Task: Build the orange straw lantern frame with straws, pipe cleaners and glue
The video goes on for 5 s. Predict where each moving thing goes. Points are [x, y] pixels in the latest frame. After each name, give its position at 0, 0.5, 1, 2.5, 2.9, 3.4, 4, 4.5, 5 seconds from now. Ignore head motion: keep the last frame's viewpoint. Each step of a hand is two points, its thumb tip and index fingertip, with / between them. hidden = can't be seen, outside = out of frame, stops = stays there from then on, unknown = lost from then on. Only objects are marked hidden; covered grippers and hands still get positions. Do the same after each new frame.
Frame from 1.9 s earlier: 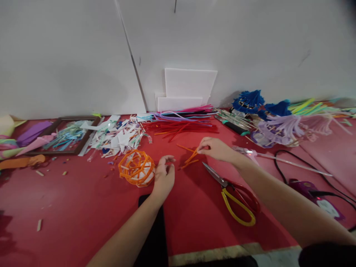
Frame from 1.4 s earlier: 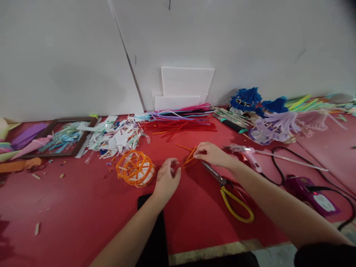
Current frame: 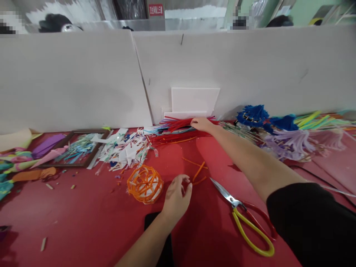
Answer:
long orange pipe cleaner: [182, 141] [182, 141] [177, 136] [198, 190] [194, 193] [188, 196] [187, 204] [174, 232] [170, 253]
left hand: [188, 185]/[189, 180] [188, 185]/[190, 182] [188, 183]/[189, 180] [178, 206]/[178, 218] [171, 206]/[171, 218] [161, 210]/[162, 221] [203, 200]/[196, 204] [202, 208]/[194, 215] [203, 217]/[198, 224]
right hand: [190, 127]/[190, 123] [188, 130]/[188, 126] [187, 140]/[185, 135] [218, 173]/[218, 178] [216, 179]/[215, 186] [216, 181]/[207, 187] [195, 195]/[191, 195] [193, 211]/[197, 210] [203, 212]/[203, 213]

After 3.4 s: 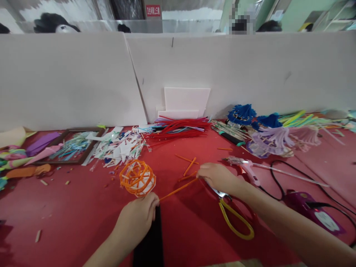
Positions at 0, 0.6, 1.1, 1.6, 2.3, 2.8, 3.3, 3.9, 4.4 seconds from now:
scissors with yellow and red handles: [225, 200] [225, 200] [225, 200] [225, 200] [224, 197] [227, 199] [231, 200] [208, 175] [219, 181]
long orange pipe cleaner: [179, 190] [177, 197] [163, 221] [158, 238] [161, 225] [159, 213] [160, 213] [167, 207] [169, 216]
left hand: [152, 202]/[153, 212] [189, 191]/[185, 195] [187, 197]/[181, 205] [188, 204]/[184, 212] [184, 187]/[182, 184] [177, 181]/[179, 177] [178, 179]/[178, 169] [178, 179]/[178, 172] [178, 184]/[180, 175]
right hand: [205, 176]/[197, 181] [183, 187]/[180, 187] [180, 200]/[184, 200] [188, 200]/[189, 203] [225, 197]/[223, 195] unknown

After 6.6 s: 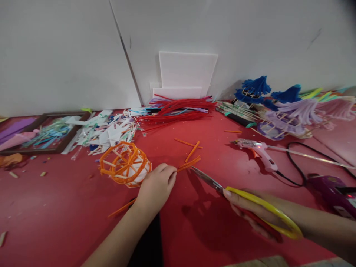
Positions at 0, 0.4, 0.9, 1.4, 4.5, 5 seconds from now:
orange lantern frame: [126, 164] [126, 164] [126, 164] [126, 164] [182, 205] [186, 204]
scissors with yellow and red handles: [227, 192] [215, 193] [213, 195] [211, 195] [237, 215] [237, 215]
pink hot glue gun: [258, 149] [258, 149] [258, 149] [258, 149] [256, 156] [257, 156]
long orange pipe cleaner: [133, 202] [133, 202] [132, 202] [132, 202] [182, 160] [182, 160]
left hand: [172, 173]/[176, 173] [172, 174]/[175, 175] [173, 173]/[176, 174] [173, 173]/[175, 174] [184, 233]/[167, 180] [161, 166]/[170, 156]
right hand: [219, 187]/[235, 211] [209, 189]/[226, 217] [205, 194]/[224, 218] [203, 198]/[227, 217] [242, 169]/[239, 167] unknown

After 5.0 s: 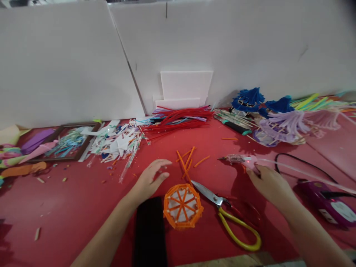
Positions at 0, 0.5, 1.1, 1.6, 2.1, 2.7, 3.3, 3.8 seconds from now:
long orange pipe cleaner: [184, 166] [195, 175] [183, 145] [179, 145] stops
short orange pipe cleaner piece: [201, 161] [201, 162] [197, 157] [181, 191] [185, 203] [183, 205] [187, 196] [185, 193]
left hand: [165, 174]/[173, 164] [182, 162]/[190, 165] [173, 151]/[175, 147] [171, 192]/[169, 192] [168, 206]/[169, 204] [172, 206]/[158, 200] [175, 200]/[163, 192] [172, 197]/[159, 193]

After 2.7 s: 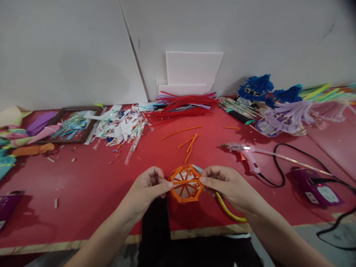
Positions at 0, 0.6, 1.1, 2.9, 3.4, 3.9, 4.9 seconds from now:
scissors with yellow and red handles: [219, 195] [219, 195] [220, 185] [229, 184] stops
pink hot glue gun: [246, 152] [246, 152] [246, 152] [239, 164] [238, 162] [238, 159] [237, 154]
short orange pipe cleaner piece: [186, 182] [189, 175] [187, 173] stops
left hand: [176, 183]/[162, 179] [178, 179]/[166, 172] [175, 176]/[163, 173] [177, 178]/[164, 180] stops
right hand: [197, 179]/[202, 183] [201, 172]/[206, 173] [214, 186]/[214, 177] [232, 173]/[227, 169] [232, 173]/[231, 173] unknown

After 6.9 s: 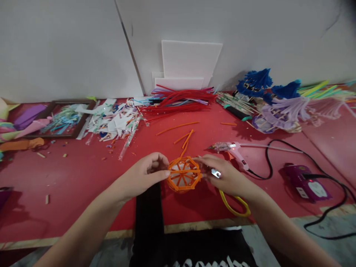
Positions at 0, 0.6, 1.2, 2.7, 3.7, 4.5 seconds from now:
orange lantern frame: [184, 174] [180, 169] [189, 185] [187, 177] stops
pink hot glue gun: [233, 151] [233, 151] [233, 151] [231, 148] [228, 169] [225, 165]
short orange pipe cleaner piece: [184, 172] [182, 167] [192, 183] [189, 173] stops
left hand: [172, 174]/[168, 168] [188, 201]/[164, 165] [183, 202]/[186, 167] [183, 176]/[182, 173] [184, 176]/[183, 177] [185, 175]/[185, 173]
right hand: [200, 172]/[193, 168] [194, 183]/[188, 184] [222, 203]/[217, 215] [234, 152]/[236, 154] [219, 176]/[223, 173] [218, 173]/[225, 172]

